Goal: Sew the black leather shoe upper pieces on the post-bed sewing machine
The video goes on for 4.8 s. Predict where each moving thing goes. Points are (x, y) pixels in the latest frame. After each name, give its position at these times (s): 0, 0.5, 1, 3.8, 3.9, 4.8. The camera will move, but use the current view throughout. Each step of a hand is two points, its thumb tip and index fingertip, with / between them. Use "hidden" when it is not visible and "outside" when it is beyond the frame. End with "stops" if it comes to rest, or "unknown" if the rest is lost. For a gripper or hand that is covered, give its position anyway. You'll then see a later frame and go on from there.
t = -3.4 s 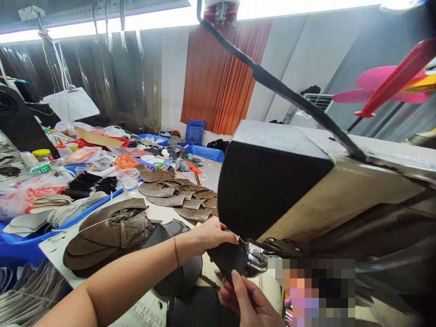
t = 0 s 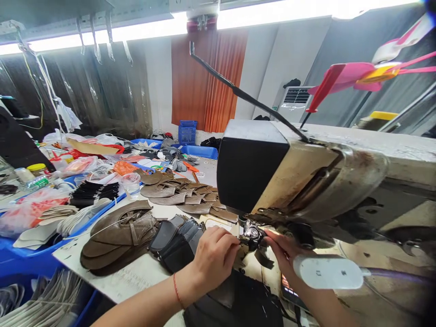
small dark drawer: hidden hidden hidden (58, 303) (52, 308) (41, 311)
left hand: (236, 247)/(238, 248) (253, 242)/(250, 242) (250, 237)/(248, 239) (24, 325)/(31, 314) outside/(21, 325) outside

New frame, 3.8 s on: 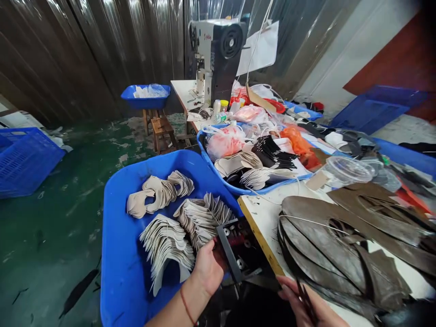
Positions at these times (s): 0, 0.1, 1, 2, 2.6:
small dark drawer: (242, 250) (238, 250) (231, 243) (239, 246) hidden
left hand: (217, 237)/(224, 237) (213, 238)/(219, 238) (210, 239)/(215, 239) (222, 233)/(230, 233) (264, 249)/(264, 251)

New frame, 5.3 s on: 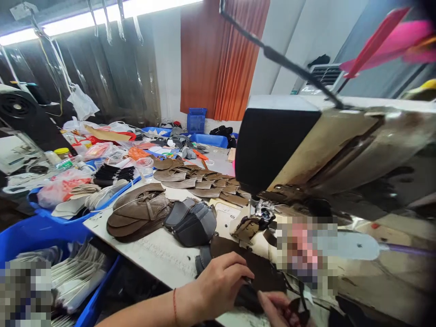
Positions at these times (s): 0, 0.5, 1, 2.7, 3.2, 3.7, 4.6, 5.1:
bobbin of white thread: (246, 280) (240, 262) (256, 260) (243, 262) (240, 261) (239, 262) (257, 278) (258, 284)
left hand: (240, 277)/(253, 278) (236, 258)/(248, 258) (261, 268)/(255, 257) (240, 257)/(236, 256) (234, 253)/(231, 253) (238, 271)/(242, 264) (252, 285)/(256, 280) (253, 288)/(257, 283)

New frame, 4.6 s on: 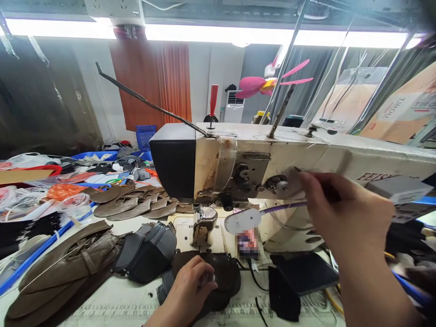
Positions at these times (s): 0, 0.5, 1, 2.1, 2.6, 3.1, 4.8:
red-handled thread snips: hidden hidden hidden hidden hidden (304, 275) outside
bobbin of white thread: (213, 277) (215, 283) (208, 279) (216, 285) (248, 290) hidden hidden
metal bobbin with pale thread: (283, 186) (280, 188) (279, 252) hidden hidden hidden hidden
left hand: (211, 287)/(214, 279) (212, 289)/(215, 282) (208, 283)/(209, 278) (215, 289)/(216, 285) (261, 303)/(259, 287) (248, 316)/(239, 269) outside
right hand: (304, 181)/(310, 182) (284, 198)/(285, 184) (286, 261)/(285, 249) (317, 248)/(322, 254) unknown

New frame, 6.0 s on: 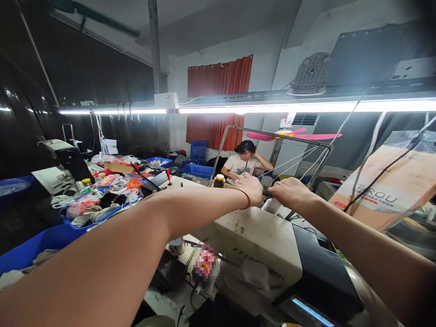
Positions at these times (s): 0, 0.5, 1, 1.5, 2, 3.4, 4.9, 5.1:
red-handled thread snips: (274, 183) (276, 184) (278, 185) (280, 186) (302, 199) (336, 175) (346, 194) (345, 165)
left hand: (264, 196)/(256, 183) (258, 175)/(254, 164) (258, 166)/(250, 157) (275, 176)/(264, 168) (283, 183)/(266, 174) (304, 163)/(308, 173) (310, 170)/(316, 167) (309, 152)/(326, 153)
right hand: (272, 194)/(277, 194) (275, 182)/(269, 187) (256, 196)/(239, 192) (285, 191)/(277, 181) (294, 200)/(293, 203) (314, 169)/(311, 178) (312, 185)/(314, 188) (310, 167)/(311, 168)

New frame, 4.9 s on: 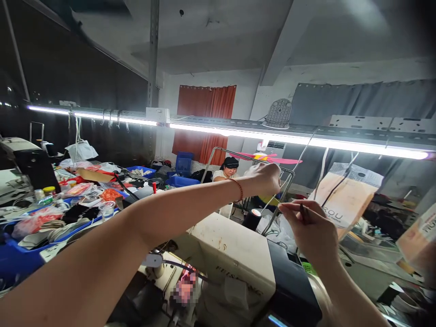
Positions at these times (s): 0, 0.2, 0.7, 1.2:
red-handled thread snips: (303, 213) (302, 190) (303, 187) (311, 177)
left hand: (279, 192)/(282, 191) (278, 177)/(289, 180) (287, 177)/(291, 178) (287, 177)/(289, 179)
right hand: (280, 204)/(282, 207) (278, 190)/(280, 190) (283, 184)/(284, 185) (290, 178)/(292, 183)

